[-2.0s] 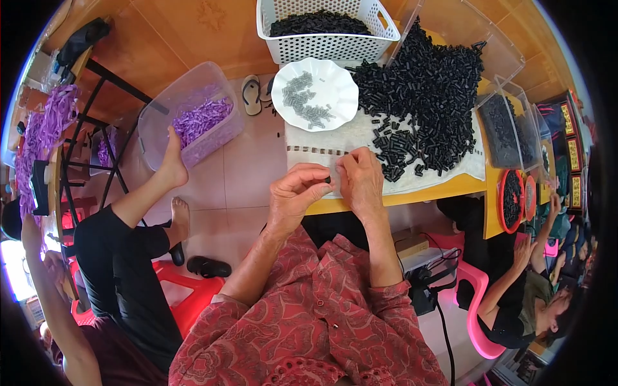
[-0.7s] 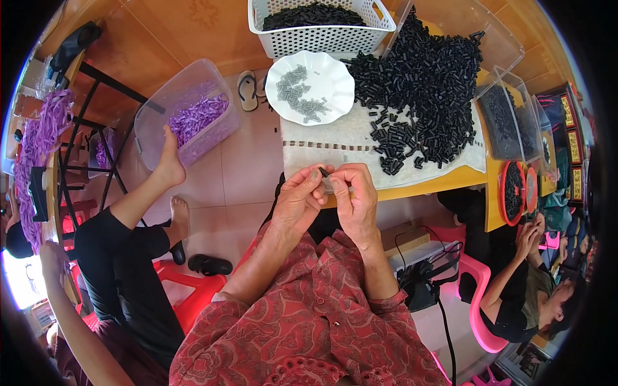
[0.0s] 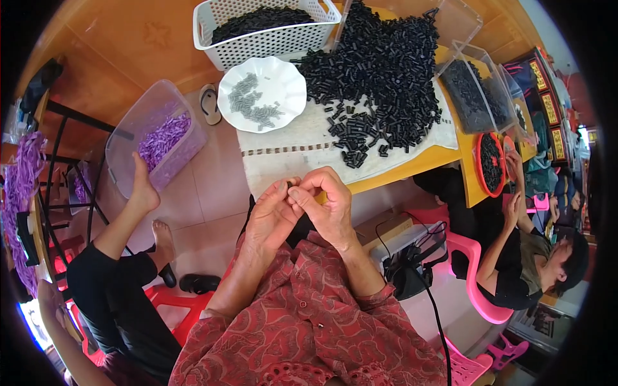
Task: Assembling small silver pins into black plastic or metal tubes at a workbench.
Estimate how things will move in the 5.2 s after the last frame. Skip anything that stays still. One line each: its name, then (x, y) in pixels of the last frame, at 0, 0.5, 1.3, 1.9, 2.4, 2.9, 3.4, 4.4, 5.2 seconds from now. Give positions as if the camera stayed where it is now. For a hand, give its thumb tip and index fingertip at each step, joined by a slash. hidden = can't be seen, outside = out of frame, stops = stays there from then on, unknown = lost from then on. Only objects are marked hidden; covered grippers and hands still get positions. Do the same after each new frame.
black plastic tube: (290, 184) (302, 190) (307, 195) (306, 196) (307, 195) (308, 195) (308, 196) hidden (308, 196)
left hand: (281, 183)/(293, 180) (294, 190)/(303, 187) (297, 192)/(307, 185) stops
right hand: (294, 190)/(302, 191) (307, 198)/(311, 197) (356, 172)/(357, 163) (365, 163)/(364, 153) (371, 167)/(368, 152) (370, 155)/(358, 137) (362, 147)/(347, 131) (360, 122)/(356, 114) (385, 117)/(375, 111)

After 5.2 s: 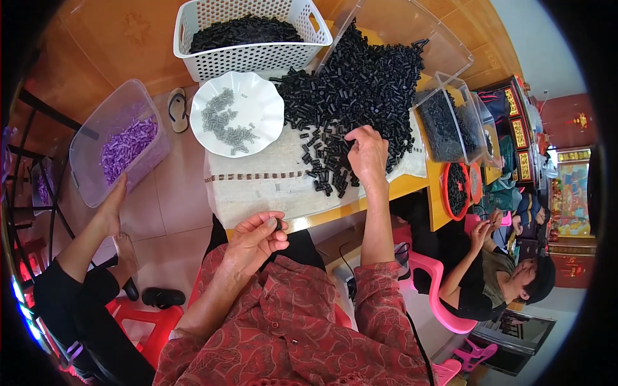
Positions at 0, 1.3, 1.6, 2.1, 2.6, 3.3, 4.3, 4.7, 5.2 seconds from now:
small black insert: hidden hidden hidden hidden hidden (302, 215) (283, 225) stops
right hand: (359, 144)/(350, 138) (350, 145)/(347, 141) (352, 144)/(346, 138) (339, 139)/(334, 135) (340, 136)/(340, 132) (307, 220)/(306, 207) (287, 232)/(289, 224) stops

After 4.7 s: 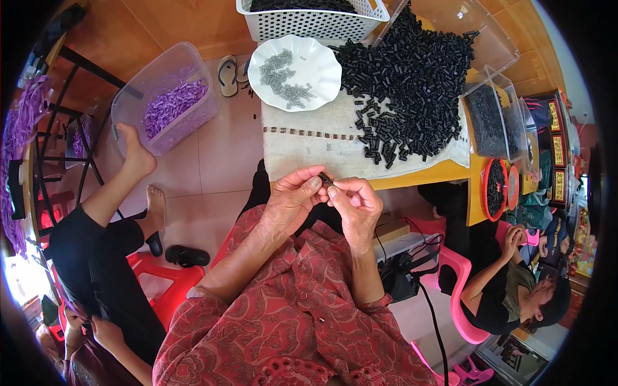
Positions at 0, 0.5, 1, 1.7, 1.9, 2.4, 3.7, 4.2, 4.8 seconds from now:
left hand: (313, 179)/(321, 167) (313, 181)/(320, 169) (311, 181)/(318, 169) (317, 187)/(324, 165) (321, 201)/(327, 171) (322, 199)/(327, 175) (296, 12)/(297, 16) (320, 161)/(322, 158) (319, 176)/(321, 172)
right hand: (332, 191)/(336, 185) (327, 193)/(334, 187) (324, 193)/(332, 186) (321, 198)/(331, 177) (323, 197)/(334, 179) (324, 195)/(334, 180) (324, 191)/(323, 183) (350, 175)/(351, 170) (382, 145)/(384, 140)

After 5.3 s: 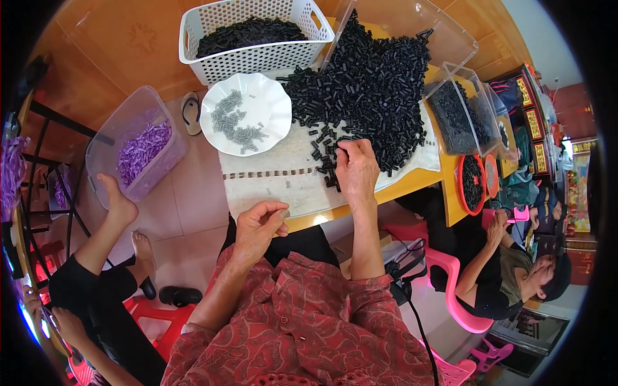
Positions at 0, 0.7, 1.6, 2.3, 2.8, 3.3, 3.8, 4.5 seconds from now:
black plastic tube: hidden hidden (335, 137) (292, 207) (264, 206) (261, 206) (265, 211) (270, 212)
small silver spring pin: hidden hidden hidden hidden hidden hidden (281, 199) (274, 214)
left hand: (283, 212)/(286, 207) (283, 211)/(287, 206) (284, 210)/(287, 206) (274, 211)/(279, 201) (256, 209)/(262, 196) (255, 212)/(258, 194) (263, 218)/(262, 201) (260, 217)/(268, 202)
right hand: (342, 152)/(342, 146) (337, 137)/(339, 131) (333, 136)/(338, 131) (293, 210)/(296, 204) (307, 189)/(306, 182) (279, 192)/(277, 186) (286, 198)/(287, 194) (280, 213)/(282, 210)

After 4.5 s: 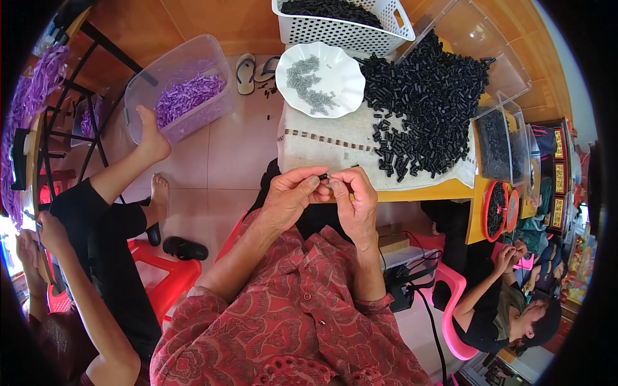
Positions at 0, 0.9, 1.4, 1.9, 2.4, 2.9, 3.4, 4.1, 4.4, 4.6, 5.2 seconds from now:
black plastic tube: (323, 178) (326, 193) (329, 189) (329, 186) (320, 180) (317, 177) (315, 176) (316, 178) stops
small black insert: hidden (355, 166) (355, 166) (355, 166) (355, 167) (343, 177) (322, 185) stops
left hand: (312, 180)/(323, 168) (317, 191)/(327, 186) (316, 186)/(326, 181) (318, 187)/(326, 179) (310, 180)/(320, 171) (306, 176)/(315, 166) (303, 173)/(313, 166) (306, 175)/(314, 167) stops
right hand: (335, 180)/(336, 178) (339, 194)/(343, 188) (334, 198)/(336, 189) (334, 195)/(338, 188) (362, 173)/(361, 163) (345, 183)/(347, 178) (325, 194)/(329, 186) (321, 195)/(326, 188) stops

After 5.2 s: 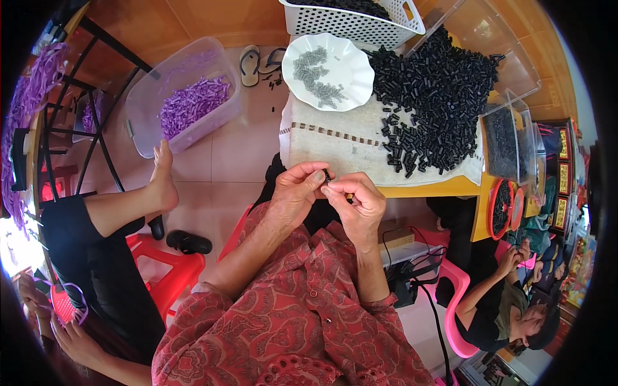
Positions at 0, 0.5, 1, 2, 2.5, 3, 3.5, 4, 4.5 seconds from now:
black plastic tube: (326, 175) (326, 176) (326, 177) (334, 181) (333, 186) (332, 182) (317, 135) hidden hidden
left hand: (316, 174)/(324, 165) (318, 176)/(325, 167) (318, 176)/(325, 168) (325, 191)/(335, 164) (328, 202)/(333, 172) (327, 189)/(332, 164) (313, 137)/(318, 125) outside (292, 55)/(290, 51)
right hand: (327, 191)/(333, 186) (328, 188)/(333, 186) (325, 188)/(334, 183) (330, 190)/(341, 173) (331, 193)/(342, 181) (332, 191)/(341, 173) (341, 185)/(351, 168) (346, 191)/(352, 180) (346, 187)/(351, 178)

